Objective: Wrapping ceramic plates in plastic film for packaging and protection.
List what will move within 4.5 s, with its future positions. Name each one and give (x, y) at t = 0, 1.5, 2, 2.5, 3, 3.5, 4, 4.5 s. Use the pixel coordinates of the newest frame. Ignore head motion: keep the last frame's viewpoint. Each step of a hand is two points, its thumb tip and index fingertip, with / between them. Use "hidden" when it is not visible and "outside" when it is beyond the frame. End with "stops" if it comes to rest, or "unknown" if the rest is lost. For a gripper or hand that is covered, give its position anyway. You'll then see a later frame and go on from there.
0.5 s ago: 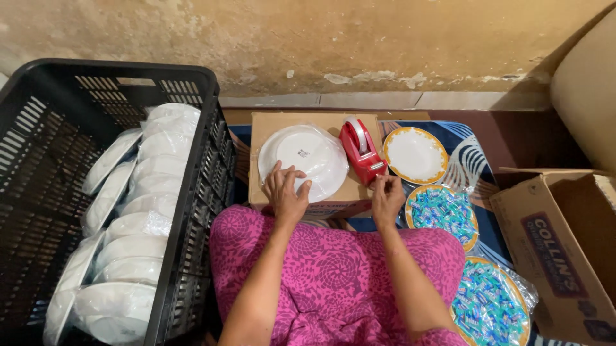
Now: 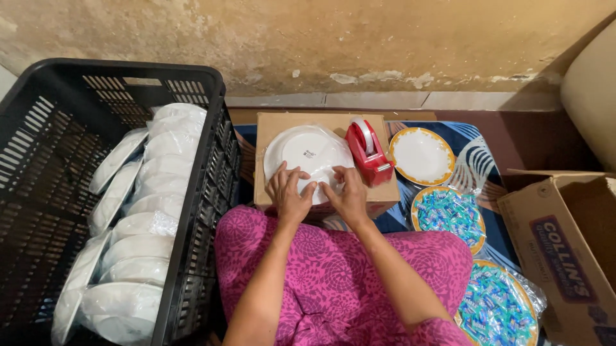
left hand: (317, 184)/(307, 180) (314, 188)/(307, 179) (313, 188)/(308, 180) (313, 188)/(307, 181) (313, 188)/(307, 180) (313, 189)/(307, 181) (283, 167)/(279, 157) (285, 169)/(271, 158)
right hand: (323, 184)/(335, 170) (318, 181)/(319, 177) (319, 182)/(311, 165) (337, 189)/(322, 180) (339, 187)/(323, 168) (337, 195)/(319, 181) (333, 181)/(344, 168) (324, 183)/(343, 170)

